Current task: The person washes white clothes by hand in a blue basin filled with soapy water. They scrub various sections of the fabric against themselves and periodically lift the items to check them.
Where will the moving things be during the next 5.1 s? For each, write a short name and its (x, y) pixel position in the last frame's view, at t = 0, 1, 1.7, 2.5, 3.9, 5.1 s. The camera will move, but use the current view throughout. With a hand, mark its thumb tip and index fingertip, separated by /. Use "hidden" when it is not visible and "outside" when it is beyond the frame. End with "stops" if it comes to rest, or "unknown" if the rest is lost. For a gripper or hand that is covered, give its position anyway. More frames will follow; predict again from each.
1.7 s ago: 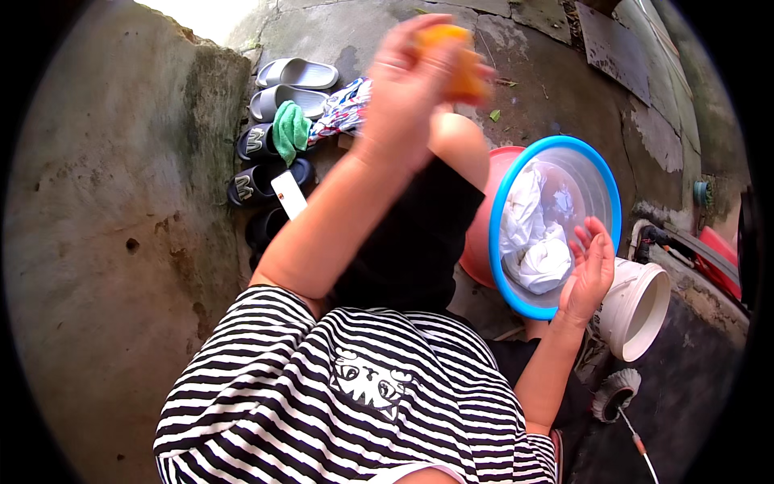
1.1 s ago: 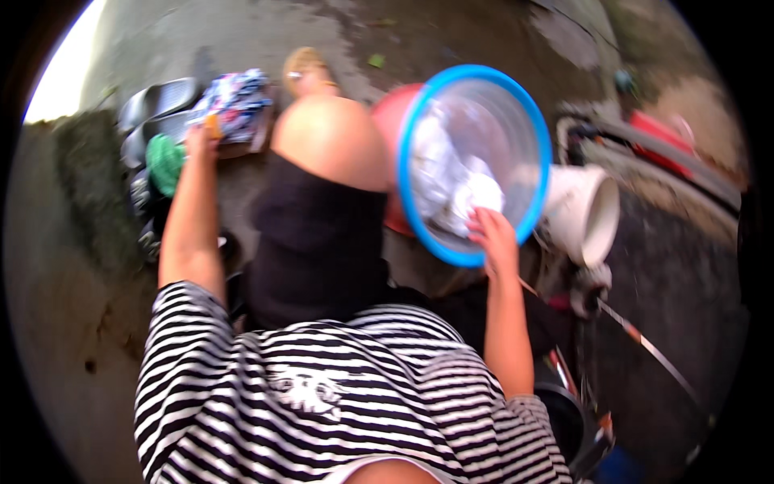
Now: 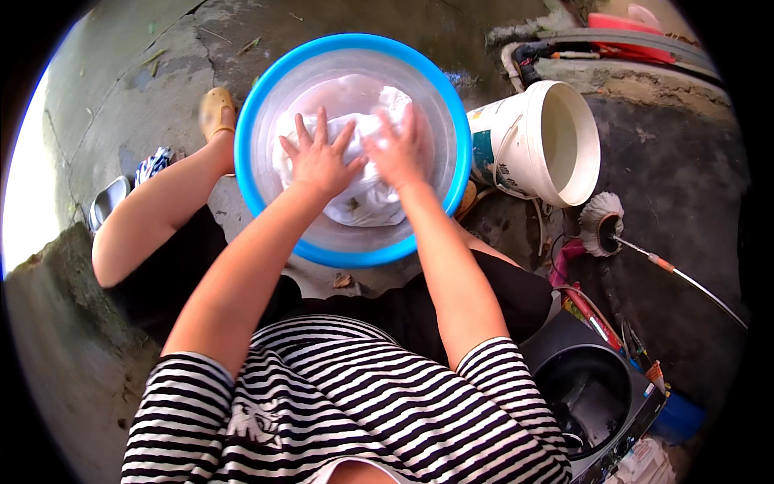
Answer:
white garment: (353, 163) (356, 151) (349, 159) (369, 168) (360, 172) (368, 152)
left hand: (357, 159)/(351, 123) (352, 149)/(348, 114) (351, 129)/(338, 123) (376, 100)/(388, 96) (393, 102)/(423, 121) (376, 113)/(400, 113)
right hand: (370, 142)/(380, 112) (373, 157)/(394, 131) (378, 113)/(377, 123) (405, 108)/(402, 102) (435, 105)/(422, 125) (457, 80)/(438, 84)

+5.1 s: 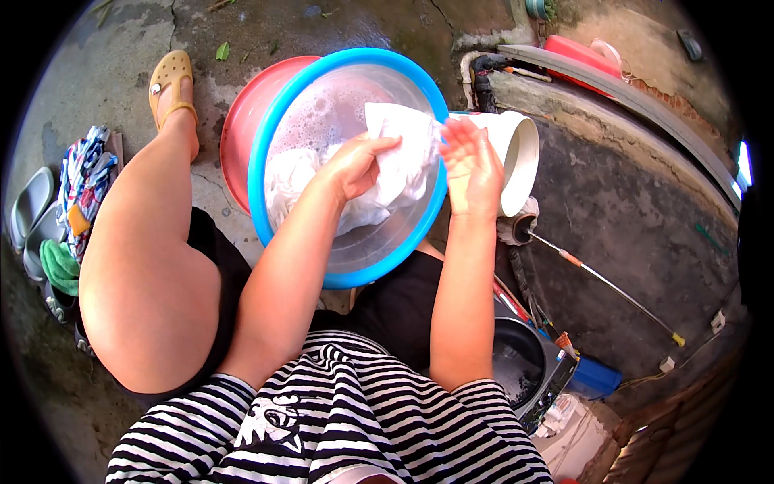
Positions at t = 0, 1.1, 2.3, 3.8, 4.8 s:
white garment: (375, 167) (341, 175) (342, 178) (318, 182) (411, 197)
left hand: (404, 137)/(414, 134) (308, 114)/(323, 119) (312, 125)/(310, 134) (380, 126)/(387, 137) (436, 140)/(421, 136)
right hand: (487, 130)/(461, 121) (339, 112)/(350, 99) (348, 135)/(359, 141) (388, 127)/(381, 140) (524, 194)/(506, 186)

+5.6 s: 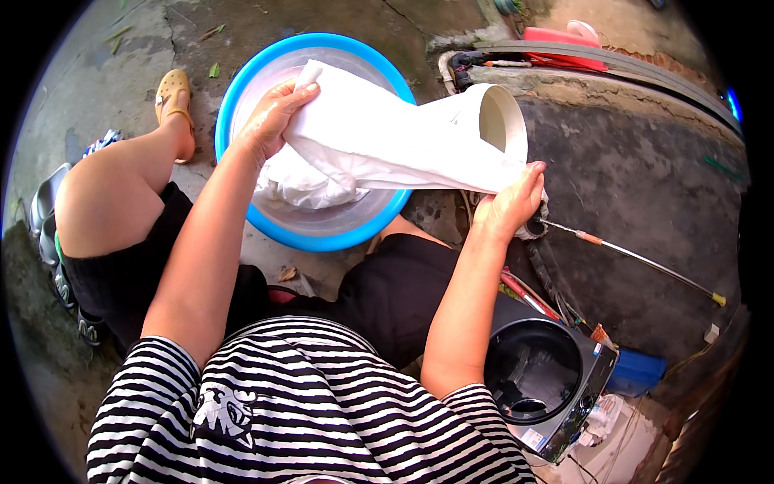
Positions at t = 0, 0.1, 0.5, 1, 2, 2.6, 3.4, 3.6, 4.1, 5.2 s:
white garment: (363, 143) (358, 145) (345, 147) (340, 151) (349, 145) (346, 150) (350, 152) (339, 145) (313, 159) (330, 139)
left hand: (318, 86)/(325, 85) (314, 90)/(322, 88) (302, 90)/(311, 87) (310, 98)/(313, 97) (299, 88)/(303, 86) (311, 92)/(304, 91) (318, 96)/(321, 85) (305, 90)/(299, 80) (310, 131)/(300, 111) (299, 87)/(330, 93)
right hand: (544, 167)/(524, 157) (541, 165)/(521, 159) (493, 151)/(489, 154) (485, 167)/(478, 167) (482, 165)/(476, 166) (471, 162)/(468, 163) (474, 169)/(473, 168) (462, 143)/(458, 144) (319, 122)/(324, 104) (383, 96)/(363, 87)

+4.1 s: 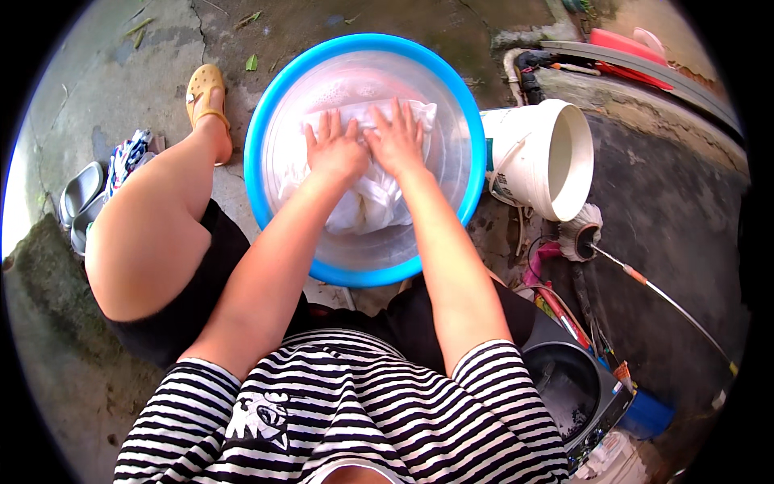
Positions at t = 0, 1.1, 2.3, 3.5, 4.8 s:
white garment: (363, 172) (382, 165) (335, 176) (366, 172) (392, 187)
left hand: (360, 141)/(350, 116) (347, 94)/(385, 100) (386, 129)/(398, 138) (345, 123)/(346, 130) (373, 170)/(357, 138)
right hand: (370, 131)/(377, 109) (448, 132)/(423, 112) (377, 113)/(379, 131) (377, 106)/(390, 111) (589, 129)/(561, 119)

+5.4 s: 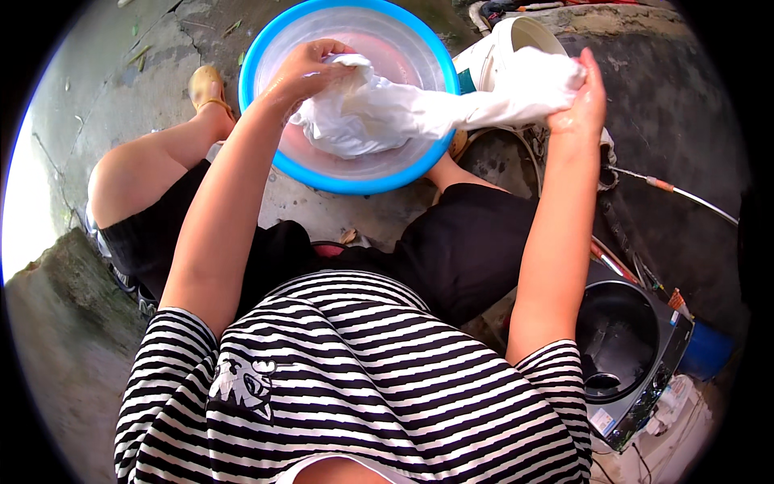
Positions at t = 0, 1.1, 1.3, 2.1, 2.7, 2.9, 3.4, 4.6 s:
white garment: (399, 111) (334, 66) (349, 90) (349, 99) (344, 138) (350, 143) (354, 107) (335, 121)
left hand: (354, 70)/(357, 59) outside (337, 60)/(359, 47) (335, 96)/(331, 81) (347, 111)/(348, 86) (350, 116)/(350, 88) (343, 90)/(339, 85) (381, 75)/(389, 85)
right hand: (590, 55)/(577, 57) (383, 78)/(365, 95) (385, 93)/(384, 104) (437, 41)/(438, 33) (356, 82)/(362, 61) (359, 84)/(368, 62) (421, 33)/(415, 31) (381, 67)/(383, 84)

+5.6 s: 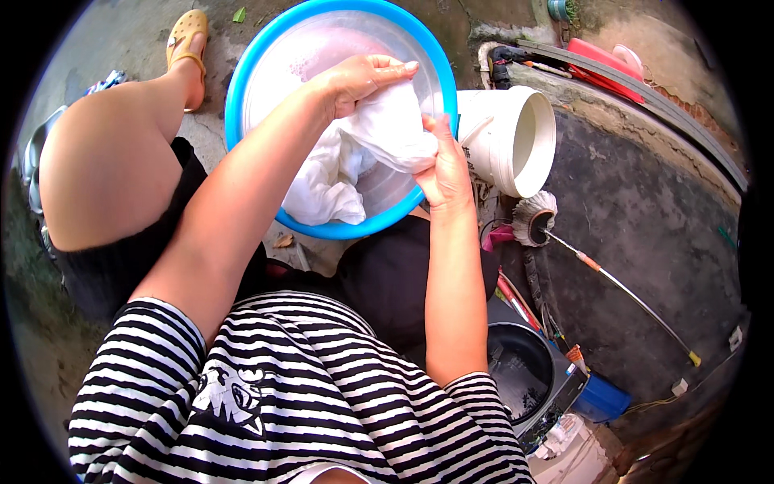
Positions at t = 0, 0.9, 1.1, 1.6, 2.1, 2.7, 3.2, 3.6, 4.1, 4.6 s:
white garment: (360, 145) (371, 149) (374, 154) (353, 138) (354, 129) (355, 114) (362, 114) (398, 131) (386, 140) (390, 147)
left hand: (417, 69)/(414, 81) (411, 102)/(402, 109) (399, 109)/(392, 113) (343, 71)/(349, 74) (327, 40)/(334, 46) (318, 24)/(326, 35) (309, 24)/(315, 32) (389, 166)/(384, 170) (392, 226)/(400, 222) (373, 237)/(394, 231)
right hand: (436, 118)/(418, 115) (506, 155)/(497, 153) (519, 161)/(507, 154) (458, 178)/(454, 169) (492, 148)/(483, 129) (511, 145)/(507, 133) (513, 145)/(506, 136) (532, 142)/(526, 123) (528, 122)/(526, 108) (527, 121)/(526, 107)

